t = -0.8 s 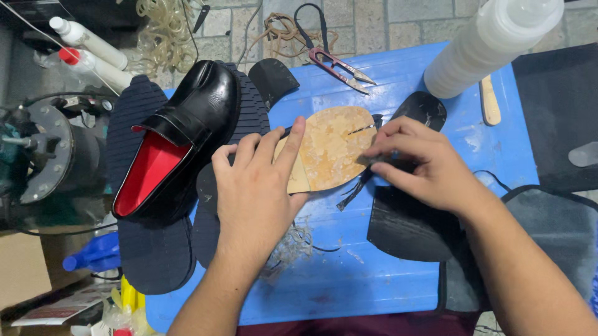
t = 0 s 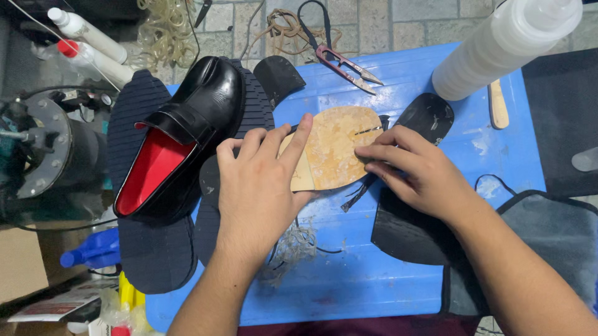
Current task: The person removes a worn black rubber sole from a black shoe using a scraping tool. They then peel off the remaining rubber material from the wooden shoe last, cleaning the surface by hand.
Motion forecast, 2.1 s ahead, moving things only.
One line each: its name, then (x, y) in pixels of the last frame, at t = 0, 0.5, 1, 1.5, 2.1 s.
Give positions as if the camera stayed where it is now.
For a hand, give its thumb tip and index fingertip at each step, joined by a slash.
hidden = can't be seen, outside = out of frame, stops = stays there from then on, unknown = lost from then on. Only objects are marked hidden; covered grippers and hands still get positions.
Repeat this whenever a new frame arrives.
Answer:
small metal blade: (365, 161) (364, 155) (381, 145) (367, 156) (367, 156)
left hand: (313, 200)/(307, 115) (337, 197)/(307, 111) (354, 181)/(335, 105) (354, 184)/(331, 107) (353, 185)/(328, 107)
right hand: (371, 171)/(359, 151) (372, 163)/(363, 149) (391, 155)/(383, 139) (374, 165)/(366, 149) (371, 164)/(365, 149)

